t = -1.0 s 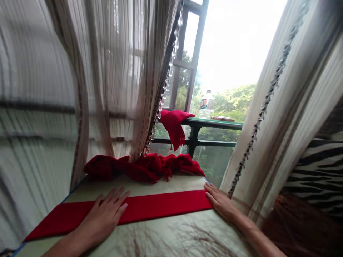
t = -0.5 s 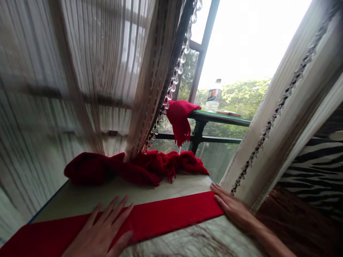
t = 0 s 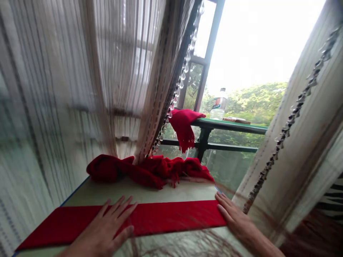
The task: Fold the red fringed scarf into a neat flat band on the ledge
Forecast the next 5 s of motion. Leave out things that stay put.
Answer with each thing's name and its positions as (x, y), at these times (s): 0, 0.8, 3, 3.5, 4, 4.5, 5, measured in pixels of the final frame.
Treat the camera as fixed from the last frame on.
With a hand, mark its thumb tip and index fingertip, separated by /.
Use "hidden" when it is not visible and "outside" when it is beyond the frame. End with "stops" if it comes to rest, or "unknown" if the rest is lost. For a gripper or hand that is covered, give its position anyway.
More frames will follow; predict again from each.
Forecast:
red fringed scarf: (140, 219) (135, 217) (204, 205) (206, 207) (181, 211) (154, 215) (147, 215)
left hand: (129, 228)/(136, 206) (172, 213)/(173, 199) (248, 195)/(232, 195) (245, 202)/(230, 200) (207, 179)/(199, 186) (172, 199)/(162, 203) (142, 203)/(133, 206)
right hand: (219, 207)/(213, 196) (211, 178)/(203, 173) unknown

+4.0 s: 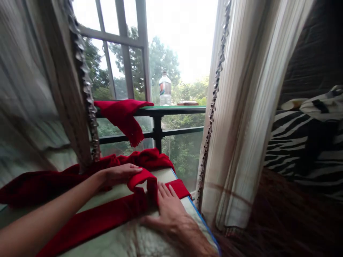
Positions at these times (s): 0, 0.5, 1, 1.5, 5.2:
red fringed scarf: (113, 213) (82, 228) (73, 231) (82, 227) (138, 205)
left hand: (143, 171)/(141, 179) (106, 203)/(100, 210) (71, 219)/(66, 225) (79, 216)/(70, 221) (183, 180)/(179, 184)
right hand: (142, 221)/(152, 185) (135, 227)/(152, 189) (95, 248)/(126, 200) (131, 226)/(145, 189) unknown

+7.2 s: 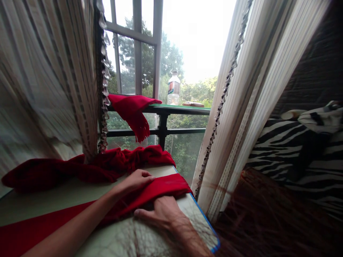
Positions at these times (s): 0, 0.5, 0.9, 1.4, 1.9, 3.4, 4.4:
red fringed scarf: (111, 213) (114, 210) (102, 210) (107, 209) (111, 207) (91, 224) (95, 221)
left hand: (157, 180)/(154, 182) (158, 182)/(151, 186) (171, 191)/(170, 177) (174, 197)/(171, 178) (175, 199)/(174, 183) (83, 211)/(88, 210) (88, 204)/(94, 196)

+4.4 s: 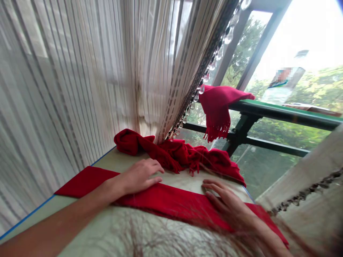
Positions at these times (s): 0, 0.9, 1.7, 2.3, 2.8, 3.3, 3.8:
red fringed scarf: (163, 200) (152, 194) (144, 190) (148, 192) (160, 197) (162, 197) (164, 197)
left hand: (162, 182)/(165, 176) (191, 221)/(196, 197) (186, 211)/(188, 189) (224, 221)/(219, 192) (230, 231)/(219, 193) unknown
right hand: (207, 192)/(201, 188) (196, 206)/(191, 185) (213, 188)/(210, 179) (215, 184)/(210, 177) (214, 190)/(205, 181) unknown

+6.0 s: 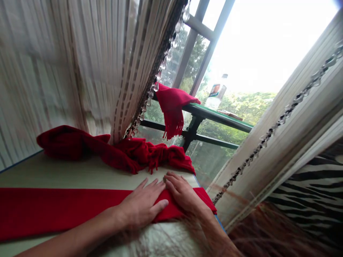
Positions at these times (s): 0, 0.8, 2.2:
red fringed scarf: (107, 203) (102, 204) (99, 205)
left hand: (167, 203)/(168, 186) (159, 193)/(160, 193) (157, 191)/(157, 193)
right hand: (167, 183)/(163, 179) (164, 187)/(167, 192) (164, 187)/(171, 194)

